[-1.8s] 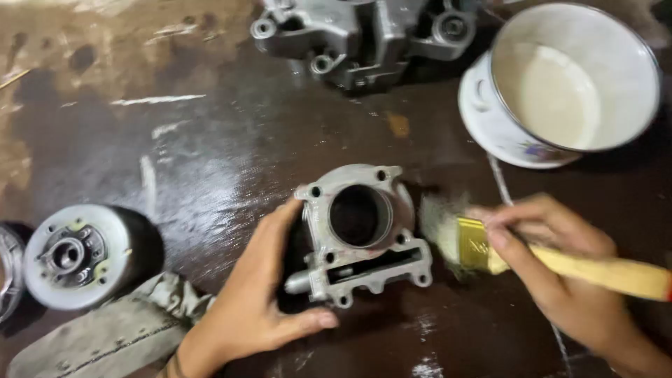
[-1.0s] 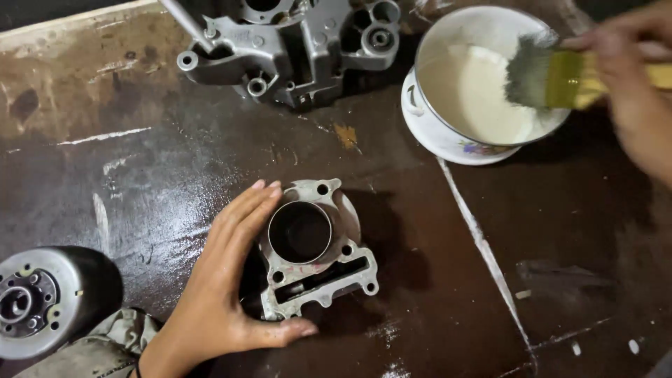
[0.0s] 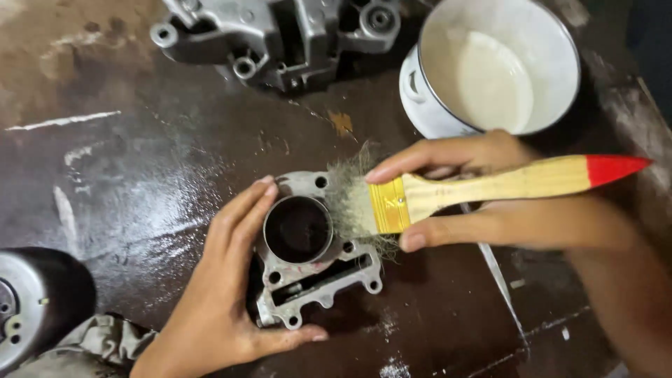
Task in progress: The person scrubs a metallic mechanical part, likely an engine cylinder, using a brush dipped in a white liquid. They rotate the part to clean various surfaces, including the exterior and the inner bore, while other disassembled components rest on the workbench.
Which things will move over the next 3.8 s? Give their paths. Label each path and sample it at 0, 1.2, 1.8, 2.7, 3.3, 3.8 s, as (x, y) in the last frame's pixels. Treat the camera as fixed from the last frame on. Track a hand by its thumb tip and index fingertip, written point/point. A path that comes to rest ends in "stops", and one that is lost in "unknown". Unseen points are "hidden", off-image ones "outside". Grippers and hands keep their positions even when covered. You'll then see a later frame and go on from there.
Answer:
wooden paintbrush with red tip: (478, 189) (457, 306) (466, 324) (476, 286) (472, 299) (473, 264)
left hand: (322, 337)/(271, 190) (318, 331)/(268, 194) (318, 332)/(268, 194) (304, 348)/(273, 199) (310, 352)/(289, 219) (308, 338)/(294, 257)
right hand: (403, 246)/(370, 185) (419, 346)/(386, 278) (442, 364)/(395, 311) (444, 288)/(418, 283) (446, 300)/(426, 299) (454, 269)/(429, 268)

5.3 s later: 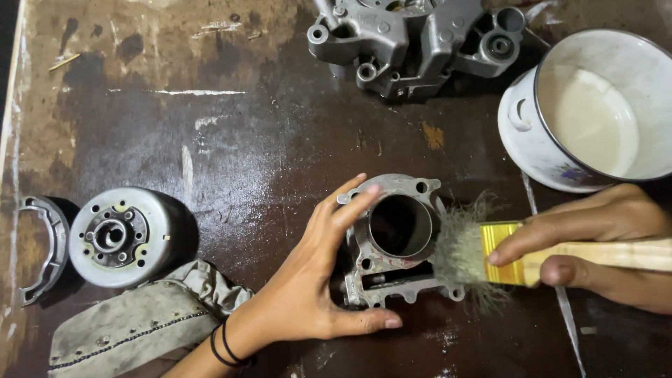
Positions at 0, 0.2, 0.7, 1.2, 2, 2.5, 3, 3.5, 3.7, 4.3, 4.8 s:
wooden paintbrush with red tip: (556, 257) (554, 234) (558, 290) (564, 265) (568, 232) (507, 318) (524, 312) (466, 347) (436, 354) (456, 346) (531, 317)
left hand: (394, 324)/(374, 187) (395, 323)/(361, 180) (397, 328)/(379, 201) (396, 331)/(374, 201) (395, 327)/(369, 197) (395, 327)/(369, 197) (397, 326)/(371, 193) (399, 332)/(371, 190) (385, 324)/(372, 191) (395, 328)/(367, 183) (400, 335)/(369, 185)
right hand: (538, 275)/(500, 265) (522, 238)/(500, 225) (512, 285)/(490, 280) (520, 284)/(491, 264) (524, 211)/(502, 212) (478, 309)/(471, 275) (514, 321)/(511, 268) (460, 355)/(442, 294) (436, 369)/(401, 317) (467, 371)/(432, 315) (512, 336)/(473, 276)

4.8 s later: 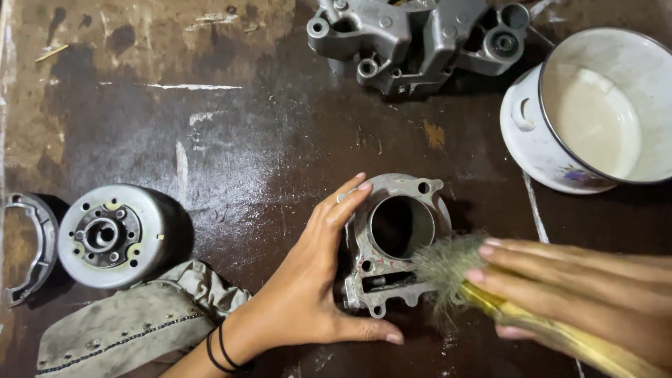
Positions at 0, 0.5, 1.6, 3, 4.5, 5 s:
wooden paintbrush with red tip: (530, 320) (488, 339) (434, 360) (465, 354) (477, 350) (432, 366)
left hand: (396, 340)/(364, 185) (396, 335)/(364, 185) (383, 326)/(369, 188) (380, 319)/(365, 185) (387, 321)/(363, 183) (379, 316)/(366, 185)
right hand: (511, 340)/(471, 278) (483, 357)/(441, 299) outside/(394, 349) (455, 359)/(427, 316) (461, 345)/(406, 302) outside/(383, 334)

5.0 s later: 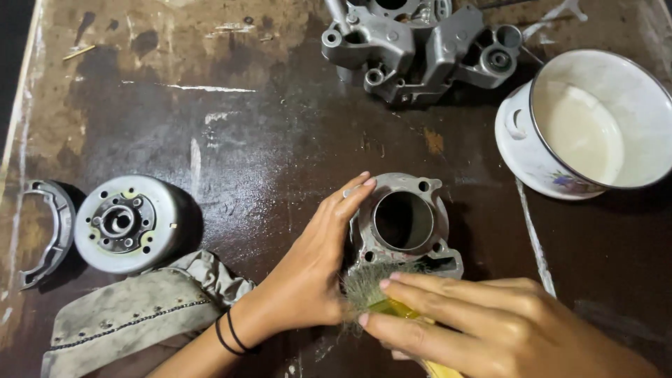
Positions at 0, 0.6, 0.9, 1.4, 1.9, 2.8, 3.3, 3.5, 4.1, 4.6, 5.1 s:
wooden paintbrush with red tip: (425, 341) (419, 336) (413, 328) (386, 331) (365, 125) (314, 186) (296, 215) (293, 231) (287, 222) (311, 173) (286, 237)
metal engine cylinder block: (402, 239) (403, 241) (402, 240) (400, 241) (390, 237) (384, 244) stops
left hand: (376, 305)/(368, 180) (379, 317)/(364, 179) (384, 322)/(362, 180) (383, 323)/(362, 182) (386, 320)/(307, 158) (265, 177)/(289, 132) (261, 169)/(299, 140) (257, 174)/(295, 144) (262, 178)/(301, 148) (268, 186)/(297, 149) (270, 179)/(309, 150)
right hand: (419, 372)/(381, 313) (404, 362)/(376, 325) (393, 334)/(372, 300) (390, 311)/(368, 274) (342, 182)/(338, 155) (319, 249)/(346, 210) (322, 265)/(321, 240) (321, 247)/(318, 222) (316, 238)/(316, 225) (319, 217)/(351, 205) (313, 281)/(307, 259)

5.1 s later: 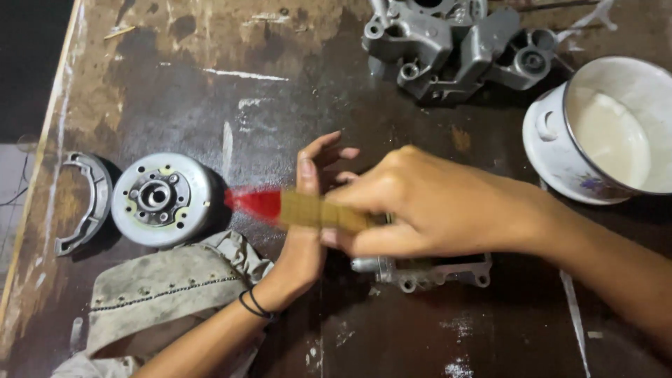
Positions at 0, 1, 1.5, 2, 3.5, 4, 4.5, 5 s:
wooden paintbrush with red tip: (320, 213) (342, 121) (330, 158) (499, 83) (487, 328) (479, 323) (533, 310) (507, 343)
left hand: (302, 160)/(338, 136) (350, 195)/(354, 159) (349, 186)/(343, 152) (353, 198)/(355, 155) (366, 209)/(367, 168) (367, 208)/(366, 164) (368, 202)/(364, 161) (368, 200)/(365, 166)
right hand: (345, 257)/(339, 236) (334, 158)/(347, 159) (337, 184)/(337, 161) (478, 120)/(456, 120) outside/(457, 319) (486, 366)/(453, 314) (518, 343)/(487, 292) outside/(480, 335)

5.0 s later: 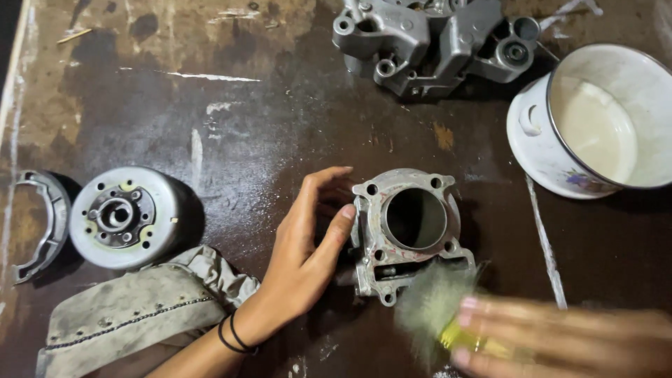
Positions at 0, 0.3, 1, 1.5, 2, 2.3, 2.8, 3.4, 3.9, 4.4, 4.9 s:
wooden paintbrush with red tip: (499, 352) (502, 356) (555, 303) (544, 345) (539, 332) (538, 321) (561, 303) (554, 308) (557, 324) (559, 311) (533, 337)
right hand: outside/(470, 347) outside/(478, 352) (539, 329)/(510, 301) (532, 373)/(508, 334) (532, 360)/(504, 317) (523, 344)/(499, 292) (527, 329)/(511, 313) (532, 310)/(509, 288) (532, 337)/(515, 317) (530, 317)/(504, 295) (514, 343)/(490, 322)

